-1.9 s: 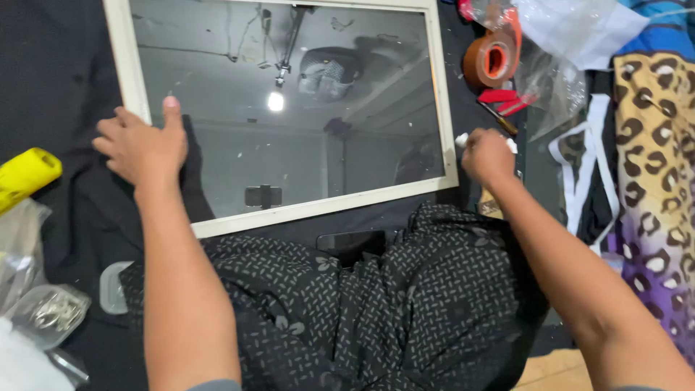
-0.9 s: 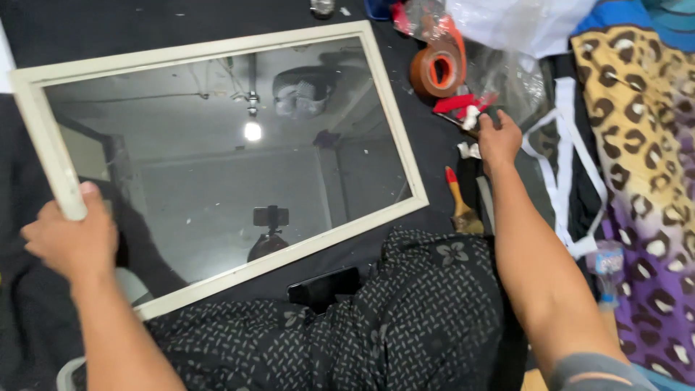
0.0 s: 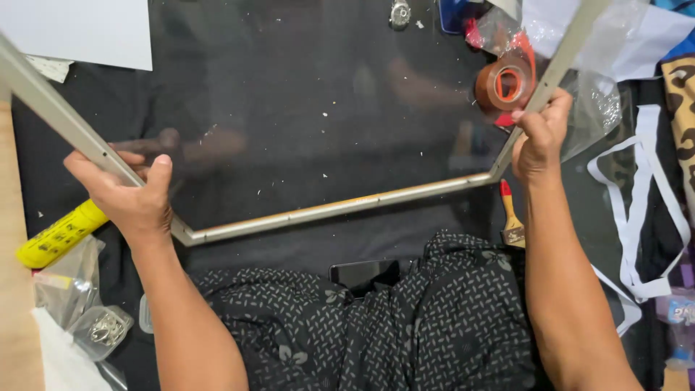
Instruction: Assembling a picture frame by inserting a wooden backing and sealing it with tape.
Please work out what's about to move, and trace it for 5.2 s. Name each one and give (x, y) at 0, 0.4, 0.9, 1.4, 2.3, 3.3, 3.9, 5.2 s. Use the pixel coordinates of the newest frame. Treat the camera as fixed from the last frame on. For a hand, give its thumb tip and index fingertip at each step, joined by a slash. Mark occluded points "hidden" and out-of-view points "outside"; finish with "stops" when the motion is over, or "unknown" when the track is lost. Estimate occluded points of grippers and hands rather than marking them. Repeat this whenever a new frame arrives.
white picture frame with glass: (320, 71) (322, 70) (334, 77) (342, 84) (353, 97) (322, 110) (300, 144) (324, 131)
plywood backing board: (13, 282) (13, 282) (13, 282) (13, 282) (13, 282) (13, 282) (13, 282) outside
left hand: (159, 158)/(95, 142) (142, 157)/(96, 138) (152, 153)/(74, 148) (165, 152)/(46, 157) (154, 153)/(81, 167) (129, 166)/(90, 157) (139, 150)/(142, 161) outside
right hand: (522, 116)/(539, 91) (506, 117)/(533, 94) (526, 112)/(557, 88) (510, 111)/(572, 94) (511, 107)/(573, 96) (497, 115)/(528, 89) (452, 135)/(445, 126) (430, 147)/(433, 141)

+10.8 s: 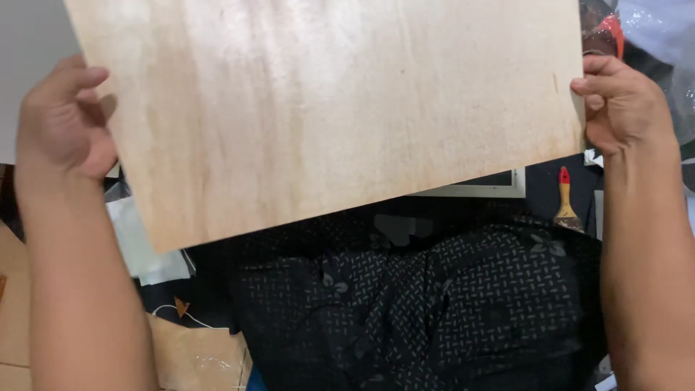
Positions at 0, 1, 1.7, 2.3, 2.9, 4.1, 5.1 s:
white picture frame with glass: (478, 187) (478, 187) (478, 187) (478, 187) (478, 187) (478, 187) (361, 83)
plywood backing board: (337, 92) (390, 88) (388, 76) (381, 80) (393, 84) (373, 80) (364, 81)
left hand: (85, 78)/(104, 61) (212, 60)/(217, 48) (218, 88)/(214, 73) (213, 90)/(209, 74) (206, 102)/(192, 97) (231, 113)/(213, 115) (233, 117)/(209, 116)
right hand: (579, 82)/(580, 64) (574, 108)/(570, 108) (555, 105)/(561, 118) (543, 105)/(555, 118) (545, 104)/(559, 115) (528, 104)/(546, 116) (498, 124)/(534, 110)

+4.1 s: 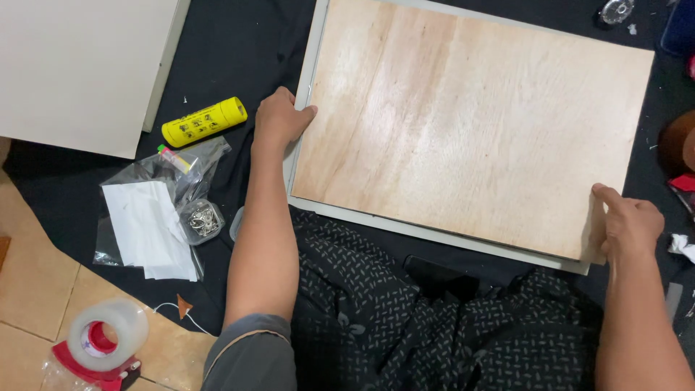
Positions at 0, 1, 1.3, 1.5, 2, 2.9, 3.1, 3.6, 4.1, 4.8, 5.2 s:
white picture frame with glass: (458, 130) (452, 124) (454, 119) (448, 117) (438, 116) (446, 117) stops
plywood backing board: (467, 125) (454, 122) (455, 118) (447, 115) (434, 114) (435, 113) (436, 104) (449, 124) (454, 121) (442, 115) (442, 115)
left hand: (310, 111)/(290, 106) (309, 114)/(286, 106) (314, 116)/(290, 109) (321, 121)/(289, 109) (310, 113)/(278, 105) (415, 155)/(402, 100) (439, 205)/(443, 165) (441, 222)/(438, 174) (417, 217)/(421, 177) (513, 239)/(496, 194) (585, 239)/(556, 182)
right hand: (604, 187)/(617, 202) (568, 197)/(608, 194) (575, 200)/(612, 200) (573, 196)/(617, 189) (579, 204)/(609, 188) (565, 206)/(599, 190) (557, 204)/(587, 194) (554, 211)/(581, 210) (557, 203)/(597, 198) (568, 209)/(574, 210) (610, 205)/(599, 206)

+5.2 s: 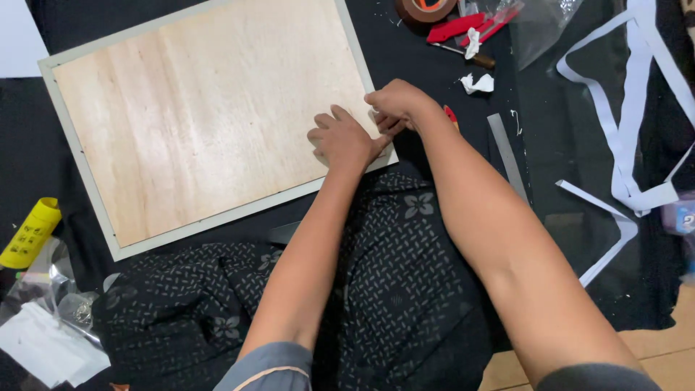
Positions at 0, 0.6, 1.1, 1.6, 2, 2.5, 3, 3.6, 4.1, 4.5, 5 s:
left hand: (385, 138)/(333, 109) (379, 137)/(321, 106) (377, 137)/(320, 107) (377, 136)/(320, 105) (369, 140)/(317, 102) (367, 120)/(324, 81) (372, 121)/(316, 85) (373, 118)/(319, 81) (369, 164)/(356, 117) (369, 183)/(359, 128) (371, 180)/(363, 134)
right hand: (369, 103)/(381, 104) (384, 131)/(387, 136) (380, 152)/(386, 144) (380, 151)/(383, 143) (376, 157)/(380, 140) (383, 145)/(383, 134) (380, 147)/(387, 138) (382, 134)/(393, 139) (376, 146)/(391, 139) (374, 148)/(392, 140) (371, 153)/(387, 147)

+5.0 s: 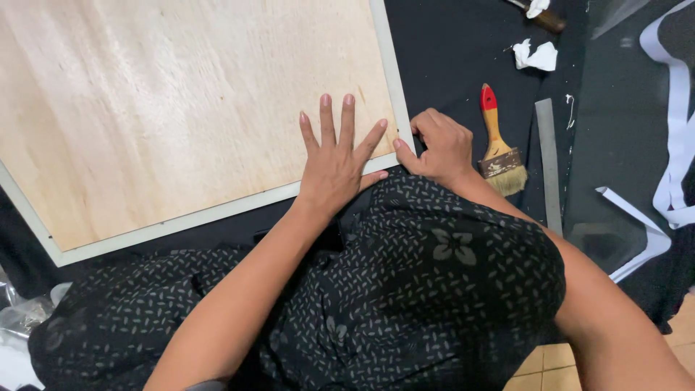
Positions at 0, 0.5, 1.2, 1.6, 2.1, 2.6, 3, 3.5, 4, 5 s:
white picture frame with glass: (195, 81) (195, 81) (195, 81) (195, 81) (195, 81) (195, 81) (195, 81) (195, 81) (182, 64) (95, 14)
plywood backing board: (195, 81) (195, 81) (195, 81) (195, 81) (195, 81) (195, 81) (195, 81) (195, 81) (182, 64) (104, 30)
left hand: (387, 174)/(387, 118) (298, 167)/(259, 95) (199, 201)/(103, 114) (228, 209)/(201, 132) (241, 217)/(224, 136) (228, 188)/(188, 113) (233, 188)/(174, 95) (57, 103)/outside outside outside
right hand: (393, 142)/(415, 136) (408, 138)/(431, 133) (343, 149)/(356, 44) (317, 189)/(291, 127) (242, 124)/(262, 95) outside outside outside (394, 35)/(427, 13) outside

